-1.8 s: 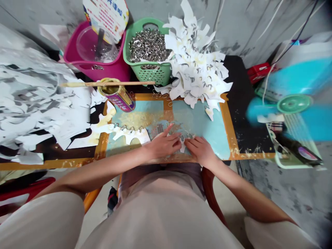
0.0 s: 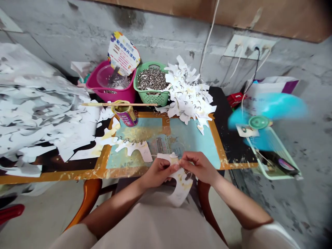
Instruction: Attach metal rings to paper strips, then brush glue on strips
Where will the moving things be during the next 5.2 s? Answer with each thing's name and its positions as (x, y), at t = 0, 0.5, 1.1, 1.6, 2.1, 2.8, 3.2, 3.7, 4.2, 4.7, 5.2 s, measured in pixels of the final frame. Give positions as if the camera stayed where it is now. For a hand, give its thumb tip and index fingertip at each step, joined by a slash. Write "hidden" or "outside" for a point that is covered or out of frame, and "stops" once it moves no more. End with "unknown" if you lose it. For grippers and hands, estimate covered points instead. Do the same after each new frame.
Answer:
white notched paper strip with metal rings: (179, 173) (179, 173) (172, 164) (168, 173) (165, 159) (182, 157) (182, 156) (175, 157) stops
left hand: (180, 166)/(170, 177) (176, 167)/(168, 178) (174, 157)/(172, 164) (175, 164)/(173, 171) (169, 162)/(171, 153) (168, 158)/(174, 153) (169, 157)/(173, 154) (169, 152)/(172, 150) (176, 152)/(178, 151) (174, 158)/(180, 157) (174, 151)/(180, 155)
right hand: (179, 162)/(186, 170) (181, 160)/(188, 167) (178, 162)/(183, 167) (182, 174)/(179, 174) (185, 169)/(188, 173) (195, 157)/(193, 154) (194, 147)/(191, 145) (180, 153)/(179, 153) (183, 154)/(182, 156) (185, 159)/(181, 154) (185, 161)/(182, 152)

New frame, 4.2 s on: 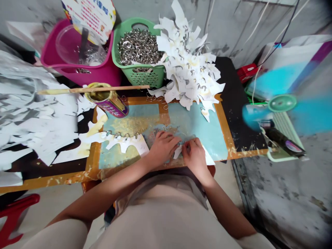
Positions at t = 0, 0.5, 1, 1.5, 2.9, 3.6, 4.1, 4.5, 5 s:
white notched paper strip with metal rings: (178, 150) (180, 152) (178, 152) (176, 152) (179, 153) (181, 150) (188, 152) (175, 150) (176, 159)
left hand: (177, 144)/(180, 143) (176, 151)/(182, 150) (176, 144)/(183, 148) (171, 147)/(175, 148) (174, 149)/(176, 151) (174, 153)/(178, 153) (174, 161)/(178, 155) (169, 166)/(168, 156) (184, 155)/(180, 161)
right hand: (186, 147)/(185, 148) (189, 152)/(183, 147) (188, 154)/(185, 145) (182, 152)/(179, 151) (184, 150)/(180, 150) (185, 153)/(180, 151) (195, 144)/(190, 140) (182, 152)/(185, 152) (184, 165)/(190, 164)

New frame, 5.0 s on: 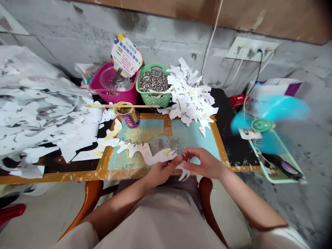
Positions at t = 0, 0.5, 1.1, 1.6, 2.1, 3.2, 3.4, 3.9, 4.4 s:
white notched paper strip with metal rings: (175, 160) (176, 154) (185, 156) (185, 164) (181, 161) (175, 160) (175, 159) (173, 160) (171, 162)
right hand: (181, 164)/(186, 165) (184, 161)/(189, 170) (191, 150)/(200, 163) (192, 153)/(198, 168) (188, 148)/(187, 144) (180, 164)/(181, 149) (180, 163)/(182, 148) (179, 163)/(176, 155) (175, 159)/(175, 161)

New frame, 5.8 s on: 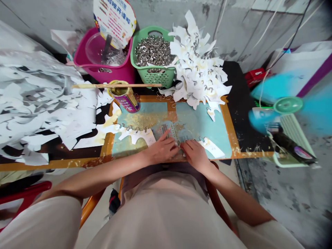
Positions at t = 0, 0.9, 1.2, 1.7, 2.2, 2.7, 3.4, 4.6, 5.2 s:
white notched paper strip with metal rings: (182, 147) (181, 155) (182, 159) (184, 165) (169, 174) (179, 170) (206, 39) hidden hidden
white notched paper strip with metal rings: (135, 134) (135, 134) (135, 134) (135, 134) (135, 134) (135, 134) (135, 134) (168, 146) (163, 145)
left hand: (173, 148)/(176, 149) (176, 153)/(173, 148) (185, 156)/(176, 160) (185, 161)/(170, 164) (163, 161)/(170, 181) (180, 173)/(171, 181) (162, 154)/(164, 154) (139, 149)/(141, 140) (139, 141)/(138, 134)
right hand: (184, 149)/(181, 149) (185, 146)/(183, 145) (187, 154)/(186, 151) (185, 159)/(194, 164) (180, 172)/(189, 176) (177, 165)/(180, 171) (222, 10)/(221, 8) (189, 149)/(188, 152) (172, 150)/(166, 143)

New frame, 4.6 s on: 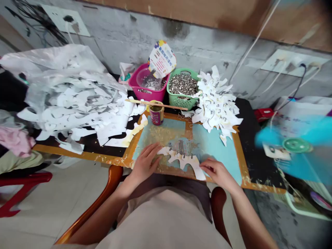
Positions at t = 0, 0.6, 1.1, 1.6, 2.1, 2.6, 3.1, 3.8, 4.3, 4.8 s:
white notched paper strip with metal rings: (183, 160) (178, 158) (180, 160) (180, 160) (180, 162) (182, 160) (184, 161) (183, 156) (178, 167) (177, 165)
left hand: (159, 157)/(163, 149) (160, 150)/(160, 143) (181, 153)/(185, 158) (176, 155)/(178, 158) (178, 156)/(178, 158) (174, 165)/(178, 160) (184, 162)/(178, 163) (159, 152)/(162, 150) (179, 163)/(174, 172) (162, 162)/(160, 159)
right hand: (203, 167)/(201, 169) (186, 164)/(182, 157) (188, 162)/(186, 151) (186, 161)/(183, 154) (182, 159)/(183, 160) (187, 153)/(187, 149) (185, 162)/(187, 157) (189, 161)/(191, 167) (188, 169)/(185, 173) (190, 162)/(188, 150)

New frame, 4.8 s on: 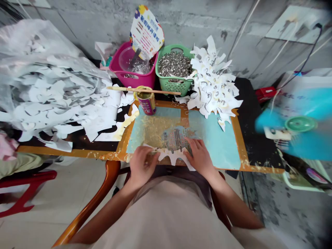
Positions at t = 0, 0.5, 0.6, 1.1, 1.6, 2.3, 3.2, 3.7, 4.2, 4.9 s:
white notched paper strip with metal rings: (173, 155) (176, 156) (175, 157) (175, 159) (173, 156) (184, 168) (182, 161) (180, 147) (172, 151) (167, 153)
left hand: (156, 153)/(153, 151) (178, 153)/(183, 153) (180, 152)/(183, 155) (183, 156)/(182, 160) (173, 161)/(180, 157) (189, 163)/(173, 170) (178, 164)/(182, 150) (173, 159)/(176, 145) (165, 151)/(171, 151) (163, 147)/(171, 142)
right hand: (187, 151)/(184, 139) (188, 155)/(183, 144) (188, 155)/(183, 144) (188, 154)/(185, 143) (190, 146)/(193, 140) (187, 164)/(202, 168) (193, 159)/(196, 165) (203, 142)/(204, 138) (176, 152)/(169, 146) (175, 154)/(169, 142)

